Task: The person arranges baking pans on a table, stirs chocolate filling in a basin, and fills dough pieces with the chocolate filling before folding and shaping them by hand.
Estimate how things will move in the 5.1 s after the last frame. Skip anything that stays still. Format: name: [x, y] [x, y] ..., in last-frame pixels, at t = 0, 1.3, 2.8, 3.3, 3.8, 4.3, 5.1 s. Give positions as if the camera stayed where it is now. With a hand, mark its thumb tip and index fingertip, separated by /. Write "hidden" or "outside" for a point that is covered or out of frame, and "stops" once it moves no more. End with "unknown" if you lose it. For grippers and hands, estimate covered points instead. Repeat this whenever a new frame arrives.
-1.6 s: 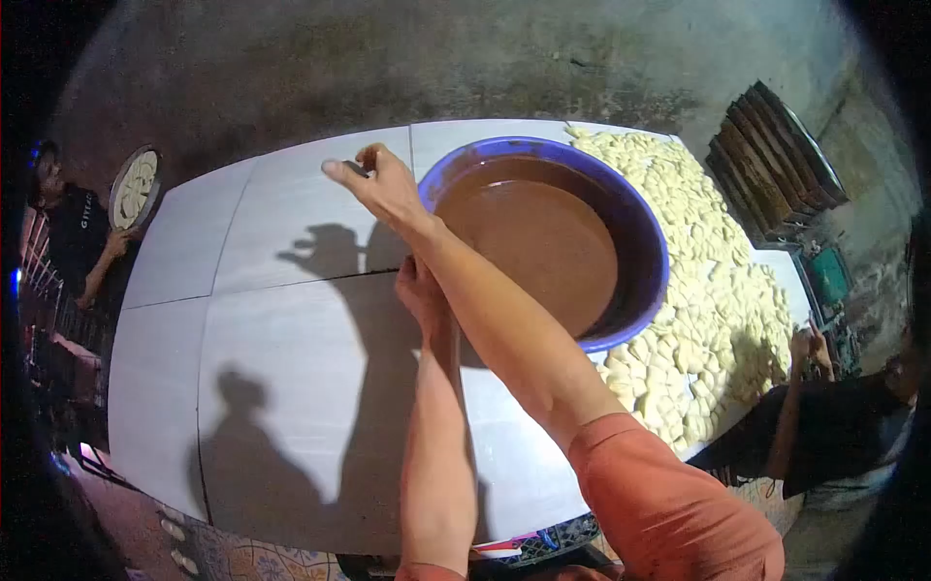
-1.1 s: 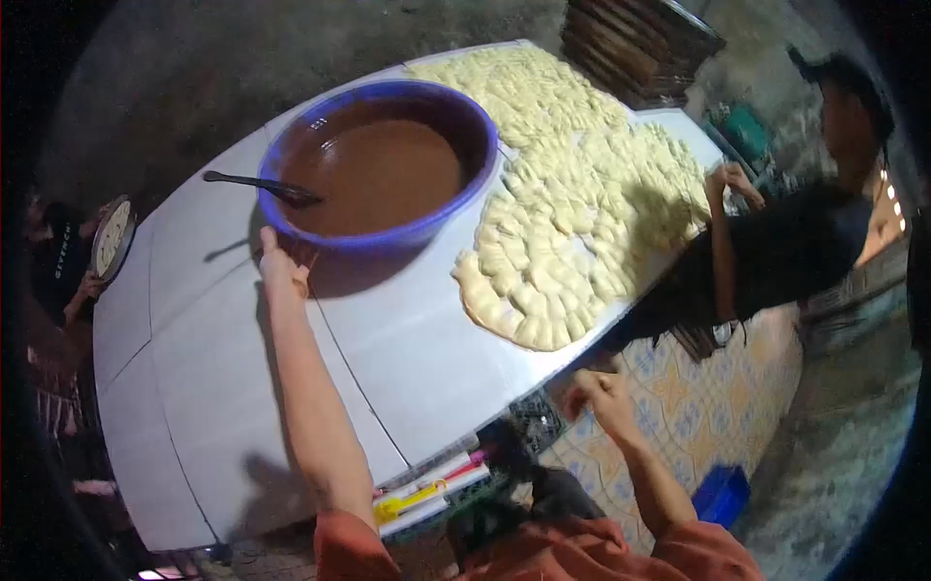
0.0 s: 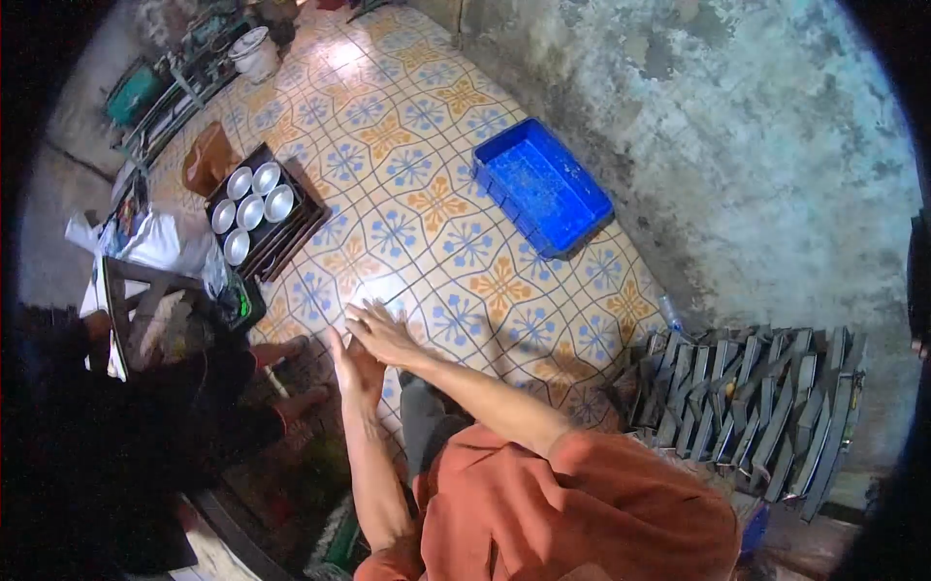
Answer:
blue rectangular plastic tub: [541, 186] [537, 191] [302, 8] [243, 40] [259, 56] [272, 57] [231, 52]
left hand: [326, 327]/[353, 310] [391, 277]/[384, 295] [249, 100]/[255, 109] [215, 78]/[217, 89] [224, 60]/[229, 66] [226, 46]/[230, 52] [204, 85]/[213, 89]
right hand: [349, 320]/[353, 304] [600, 227]/[597, 232] outside outside [275, 2]/[279, 3] [285, 10]/[291, 11] [204, 50]/[206, 49]

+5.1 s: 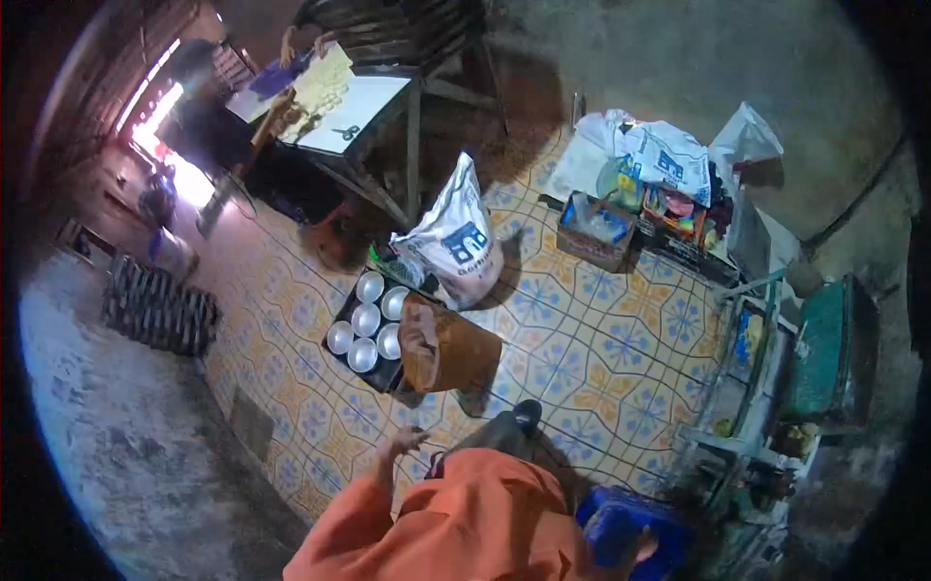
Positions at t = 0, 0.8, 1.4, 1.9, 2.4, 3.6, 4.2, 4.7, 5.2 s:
blue rectangular plastic tub: [634, 532] hidden hidden [535, 533] stops
green-handled scissors: [346, 132] [346, 132] [346, 132] [346, 132] [346, 132] [676, 255] [696, 215] hidden hidden
left hand: [429, 431]/[423, 431] [485, 374]/[489, 386] [408, 253]/[404, 268] [410, 245]/[413, 253] [408, 241]/[418, 255] [455, 233]/[455, 247] [583, 248]/[575, 261] [535, 245]/[530, 264] [409, 219]/[418, 233]
right hand: [648, 520]/[656, 522] [656, 239]/[655, 245] [475, 182]/[485, 179] [454, 173]/[463, 174] [343, 127]/[344, 112] [675, 241]/[680, 247] [688, 220]/[689, 219] [613, 201]/[614, 207] [463, 172]/[470, 173]

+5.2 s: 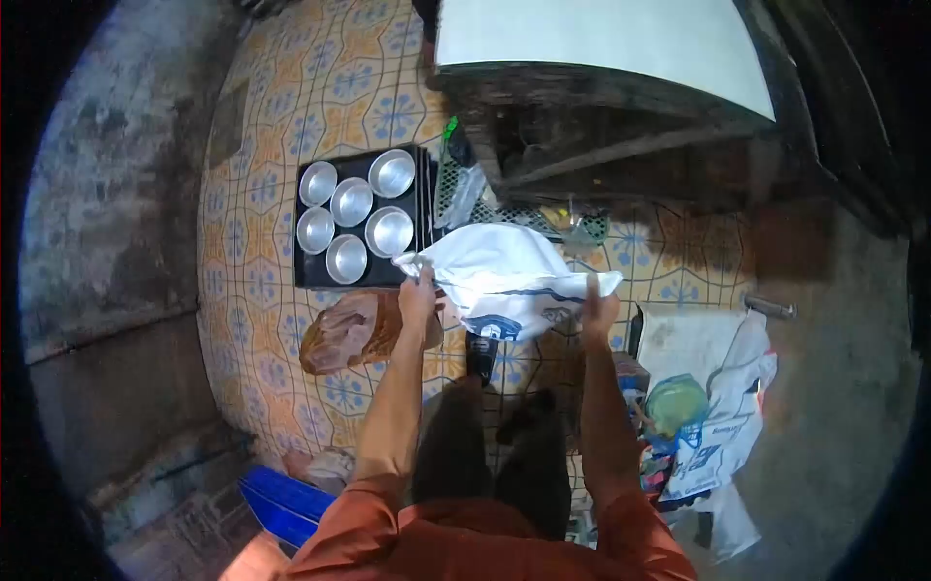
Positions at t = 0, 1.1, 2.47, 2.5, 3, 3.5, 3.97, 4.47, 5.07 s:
brown paper sack: [361, 331] [356, 337] [378, 323] [378, 323] [378, 323] hidden hidden hidden hidden
left hand: [435, 260]/[433, 276] [311, 343]/[305, 354] [358, 339]/[419, 344] [377, 337]/[443, 344] [738, 430]/[727, 415] [759, 424]/[757, 397] [811, 297]/[806, 284] [839, 282]/[833, 273] [889, 220]/[881, 214]
right hand: [593, 277]/[600, 279] [367, 318]/[386, 289] [509, 400]/[511, 403] [525, 403]/[521, 406] [719, 406]/[702, 385] [777, 432]/[762, 406] [767, 376]/[759, 376] [718, 402]/[711, 408] [865, 262]/[862, 269]

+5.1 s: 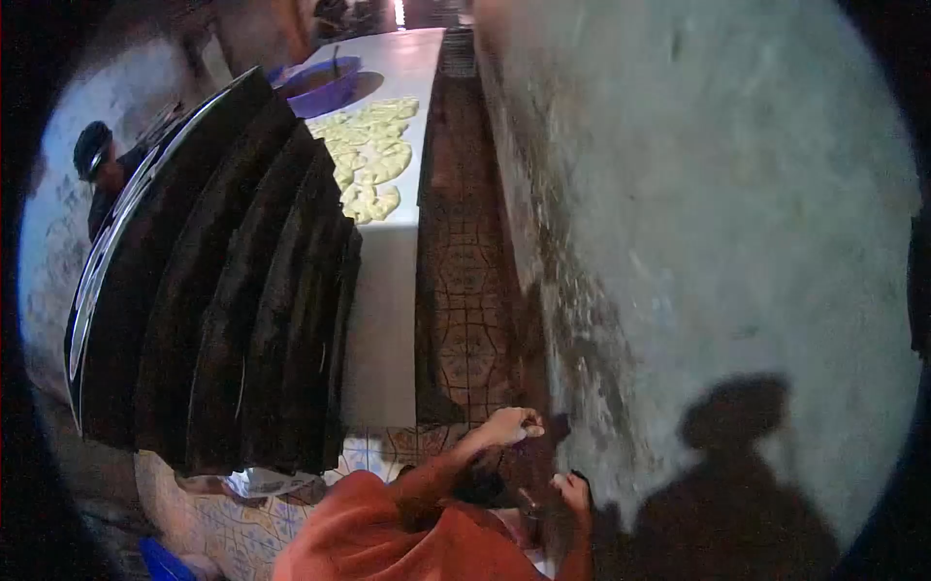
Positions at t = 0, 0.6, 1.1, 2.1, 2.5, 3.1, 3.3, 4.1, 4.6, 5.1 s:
round metal baking pan: hidden [116, 258] [116, 258] [116, 258] [116, 258] [116, 258] [116, 258] [116, 258] [132, 209] [112, 251]
round metal baking pan: hidden [195, 135] [195, 135] [195, 135] [195, 135] [195, 135] [195, 135] [195, 135] [181, 140] [164, 159]
left hand: [543, 428]/[536, 421] [441, 349]/[443, 346] [397, 331]/[392, 324] [351, 205]/[384, 186] [390, 118]/[415, 119] [478, 84]/[478, 88] [457, 68]/[460, 71] [158, 81]/[130, 126] [146, 221]/[129, 260] [118, 246]/[106, 276]
right hand: [559, 475]/[561, 484] [499, 323]/[505, 328] [500, 267]/[502, 264] [471, 170]/[472, 185] [456, 95]/[456, 111] [456, 76]/[457, 86] [461, 79]/[462, 88] [306, 40]/[278, 32] [210, 134]/[192, 165] [193, 157]/[179, 165]

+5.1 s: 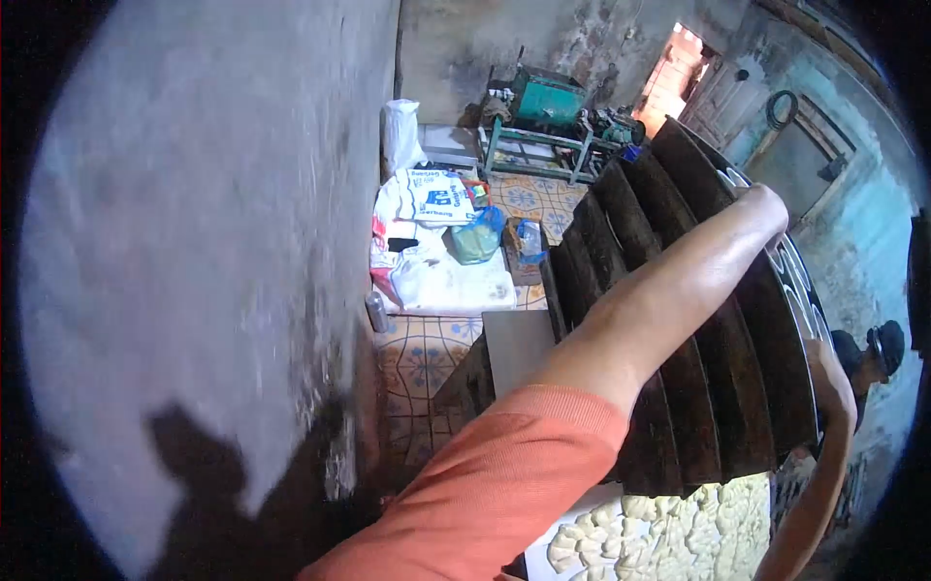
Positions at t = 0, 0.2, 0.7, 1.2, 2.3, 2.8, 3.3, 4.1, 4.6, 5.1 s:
round metal baking pan: [764, 240] [772, 262] [738, 227] [749, 242] hidden hidden hidden hidden hidden hidden
round metal baking pan: [800, 320] [799, 341] [794, 350] [794, 350] hidden hidden hidden hidden hidden hidden
left hand: [763, 246]/[754, 228] [771, 256]/[766, 234] [790, 242]/[762, 203] [779, 249]/[757, 218] [437, 290]/[450, 291] [421, 354]/[417, 333] [389, 349]/[416, 345] [487, 448]/[486, 451] outside outside
right hand: [784, 356]/[789, 343] [791, 341]/[791, 332] [797, 272]/[793, 280] [796, 278]/[787, 301] [448, 295]/[443, 293] [413, 321]/[407, 320] [416, 350]/[412, 340] [500, 573]/[509, 541] outside unknown

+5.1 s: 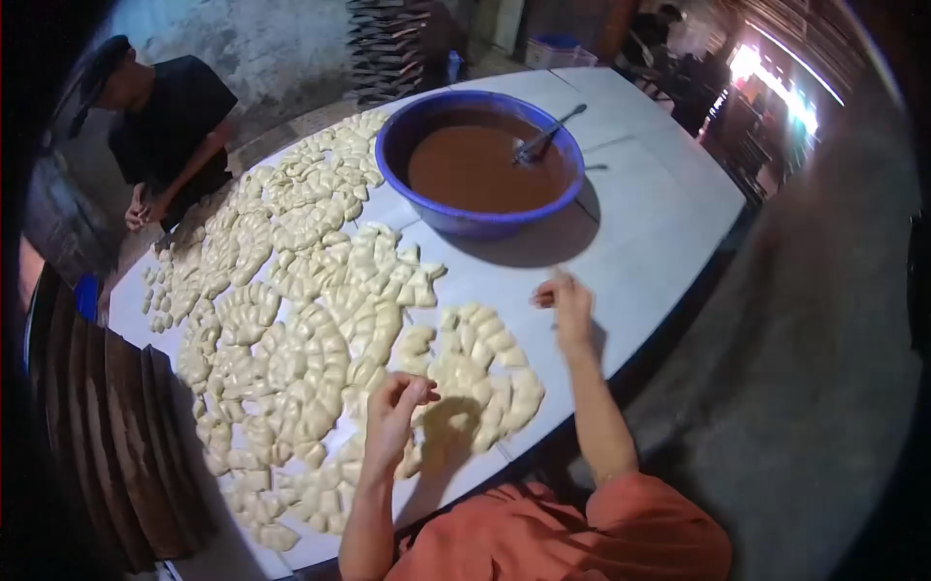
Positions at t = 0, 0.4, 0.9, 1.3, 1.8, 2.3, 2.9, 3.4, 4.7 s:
purple basin of chocolate filling: [480, 161] [478, 166] [472, 171] [471, 174] stops
black spatula: [547, 135] [547, 135] [530, 130] [482, 166] [461, 114] [474, 116] [515, 196] [510, 129] [544, 147]
left hand: [421, 375]/[429, 381] [475, 215]/[495, 225] [466, 210]/[483, 218] [444, 214]/[464, 221] stops
right hand: [554, 264]/[542, 281] [591, 127]/[585, 136] [562, 70]/[560, 95] [493, 110]/[502, 142] [465, 65]/[468, 91] [479, 75]/[471, 91] [507, 157]/[511, 169] [524, 94]/[527, 125] [567, 78]/[566, 104]

